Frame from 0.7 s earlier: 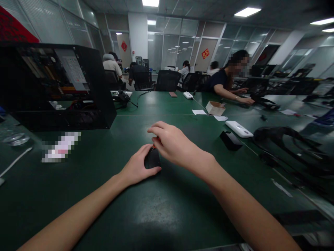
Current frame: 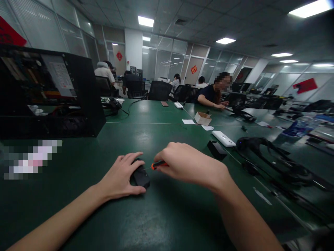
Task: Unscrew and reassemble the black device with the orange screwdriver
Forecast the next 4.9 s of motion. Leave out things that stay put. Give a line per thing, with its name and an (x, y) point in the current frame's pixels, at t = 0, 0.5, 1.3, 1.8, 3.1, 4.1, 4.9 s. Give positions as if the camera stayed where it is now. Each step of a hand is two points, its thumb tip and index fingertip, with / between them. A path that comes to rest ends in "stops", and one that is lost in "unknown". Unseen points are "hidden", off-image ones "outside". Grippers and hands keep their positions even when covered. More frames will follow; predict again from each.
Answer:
orange and black screwdriver: (156, 166) (159, 169) (162, 172) (163, 169) (162, 171) (167, 161) (160, 163)
black device case with green circuit board: (140, 178) (137, 183) (137, 180) (139, 177) (143, 176) (140, 170) (139, 170)
flat black device cover: (140, 175) (138, 180) (138, 177) (140, 172) (144, 171) (129, 150) (128, 161)
left hand: (144, 191)/(146, 166) (145, 196)/(147, 175) (148, 189)/(145, 176) (144, 180)/(145, 161) (146, 178)/(146, 168) (128, 149)/(130, 158) (125, 159)/(126, 160)

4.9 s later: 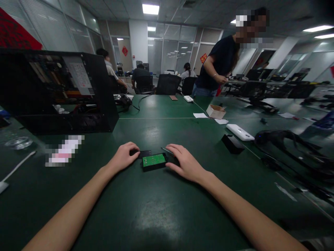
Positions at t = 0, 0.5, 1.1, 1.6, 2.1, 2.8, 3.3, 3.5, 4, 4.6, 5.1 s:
black device case with green circuit board: (154, 162) (172, 161) (251, 168) (256, 169) stops
flat black device cover: (142, 153) (142, 149) (156, 153) (159, 160) (258, 163) (254, 166) (251, 164) (251, 163) (255, 161) (262, 166) (262, 166)
black device case with green circuit board: (232, 145) (232, 145) (232, 145) (232, 145) (232, 145) (232, 145) (232, 145) (232, 145) (232, 145) (206, 141) (159, 166)
flat black device cover: (234, 142) (234, 142) (234, 142) (234, 142) (234, 142) (234, 142) (234, 142) (234, 142) (234, 142) (207, 138) (159, 162)
left hand: (140, 152)/(140, 152) (139, 147)/(139, 147) (151, 152)/(151, 146) (157, 160)/(158, 160) (154, 157)/(157, 158) (155, 159)/(158, 160) (154, 159)/(158, 161) (154, 159)/(158, 161) (154, 161)/(158, 162) (154, 159)/(158, 158) (159, 167)/(161, 158)
right hand: (167, 164)/(165, 148) (175, 168)/(170, 154) (233, 162)/(238, 149) (161, 161)/(153, 158) (260, 164)/(255, 158) (254, 165)/(253, 159) unknown

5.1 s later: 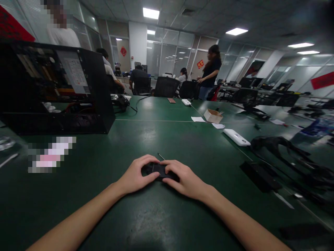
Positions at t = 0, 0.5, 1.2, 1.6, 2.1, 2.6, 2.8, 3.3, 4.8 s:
orange and black screwdriver: (170, 164) (170, 164) (170, 164) (170, 164) (170, 164) (170, 164) (170, 164) (170, 164) (174, 149)
black device case with green circuit board: (159, 173) (162, 171) (164, 174) (165, 171) (163, 170) (164, 172) (163, 172) (163, 165) (162, 166)
flat black device cover: (159, 169) (162, 168) (164, 171) (165, 169) (163, 168) (164, 170) (163, 169) (164, 162) (163, 163)
left hand: (158, 174)/(160, 164) (159, 174)/(162, 166) (159, 173)/(161, 165) (159, 174)/(162, 166) (158, 175)/(161, 166) (163, 175)/(165, 166) (165, 175)/(166, 166) (165, 172)/(160, 153) (166, 174)/(163, 150)
right hand: (166, 180)/(167, 176) (171, 174)/(169, 166) (173, 171)/(170, 166) (173, 172)/(169, 167) (172, 172)/(168, 167) (172, 173)/(168, 167) (171, 172)/(168, 167) (170, 175)/(170, 168) (170, 140)/(175, 144)

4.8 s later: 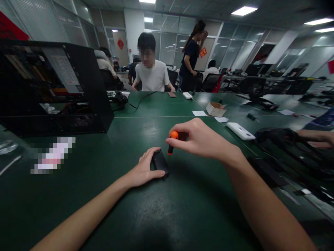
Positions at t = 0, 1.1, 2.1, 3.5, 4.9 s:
orange and black screwdriver: (171, 149) (167, 145) (164, 144) (161, 147) (178, 162)
left hand: (164, 173)/(162, 148) (165, 174)/(162, 150) (165, 174)/(162, 150) (165, 173)/(162, 150) (162, 182)/(162, 159)
right hand: (166, 140)/(173, 143) (166, 143)/(160, 143) (159, 140)/(157, 141) (157, 149)/(151, 146) (180, 161)/(179, 163)

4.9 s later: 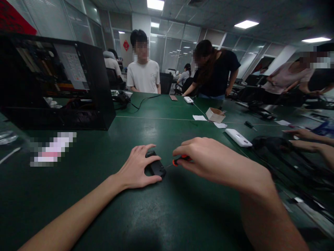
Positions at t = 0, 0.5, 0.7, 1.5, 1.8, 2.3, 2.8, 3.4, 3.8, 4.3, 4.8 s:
orange and black screwdriver: (177, 162) (181, 166) (182, 167) (185, 163) (182, 164) (175, 166) (171, 164) (172, 161) (178, 159) (174, 161) (170, 162)
flat black device cover: (156, 165) (154, 169) (155, 169) (154, 170) (154, 167) (154, 164) (151, 160) (155, 164) stops
left hand: (160, 181)/(161, 159) (161, 180)/(157, 167) (161, 179)/(160, 166) (161, 180)/(159, 166) (161, 175)/(158, 164) (159, 169)/(156, 160) (157, 164)/(154, 157) (158, 172)/(159, 159) (154, 169)/(153, 161) (157, 173)/(155, 162) (156, 171)/(155, 161)
right hand: (180, 161)/(178, 163) (184, 166)/(182, 173) (186, 166)/(184, 173) (180, 165)/(187, 166) (175, 162)/(181, 166) (168, 162)/(176, 168) (167, 161)/(173, 169) (170, 158)/(173, 165) (174, 157)/(177, 161) (171, 162)/(174, 164) (168, 162)/(171, 165)

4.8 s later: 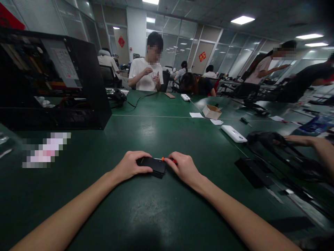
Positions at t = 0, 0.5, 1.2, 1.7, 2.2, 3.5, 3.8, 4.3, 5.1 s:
orange and black screwdriver: (166, 160) (171, 156) (165, 155) (140, 186) stops
black device case with green circuit board: (152, 169) (153, 169) (150, 167) (168, 151) (227, 144) (226, 145) stops
flat black device cover: (152, 165) (153, 164) (142, 151) (140, 152) (144, 150) (229, 141) (228, 141) (225, 140) (225, 141)
left hand: (153, 169)/(152, 160) (153, 168)/(152, 159) (140, 148)/(140, 147) (138, 148)/(139, 150) (143, 147)/(144, 150) (156, 167)/(157, 172) (156, 169)/(156, 174) (156, 169)/(156, 174) (155, 166)/(156, 172)
right hand: (165, 160)/(168, 163) (170, 154)/(174, 158) (160, 162)/(161, 153) (169, 155)/(169, 143) (226, 145)/(232, 146) (228, 140)/(230, 137) (228, 144)/(226, 140) (224, 140)/(221, 136) (217, 139)/(219, 136)

